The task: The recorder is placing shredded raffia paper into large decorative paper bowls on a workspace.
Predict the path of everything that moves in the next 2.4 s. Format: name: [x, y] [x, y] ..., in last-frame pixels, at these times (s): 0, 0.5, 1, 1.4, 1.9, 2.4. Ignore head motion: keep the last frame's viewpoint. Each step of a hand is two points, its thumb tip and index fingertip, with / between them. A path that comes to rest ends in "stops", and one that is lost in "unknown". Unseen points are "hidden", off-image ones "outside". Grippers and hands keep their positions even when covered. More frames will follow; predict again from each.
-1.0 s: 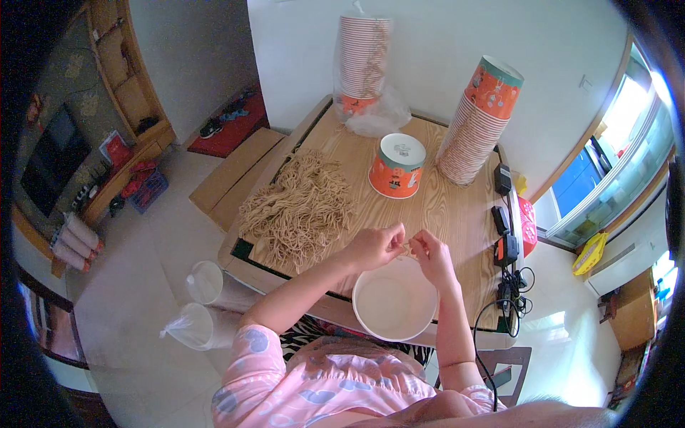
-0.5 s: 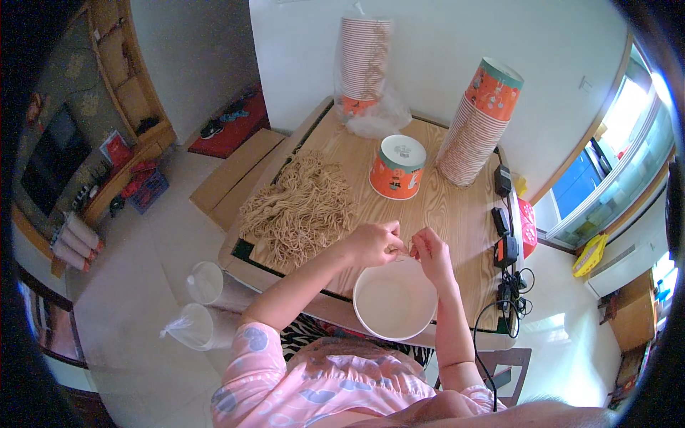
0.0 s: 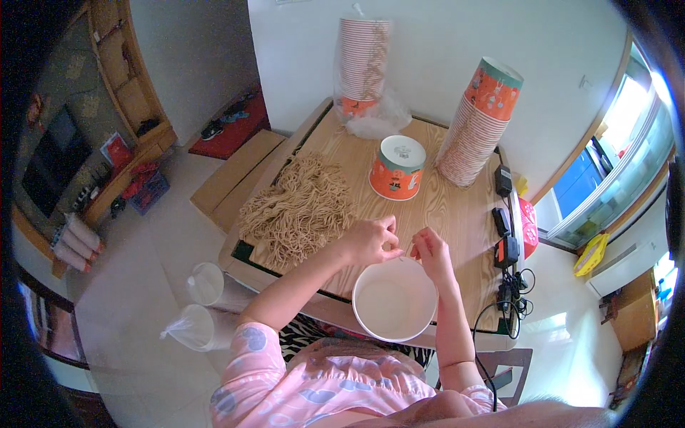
right hand: [416, 237]/[416, 242] [415, 239]/[413, 243] [413, 242]/[412, 245] [409, 245]/[411, 246] [404, 251]/[407, 247] [404, 253]/[408, 248]

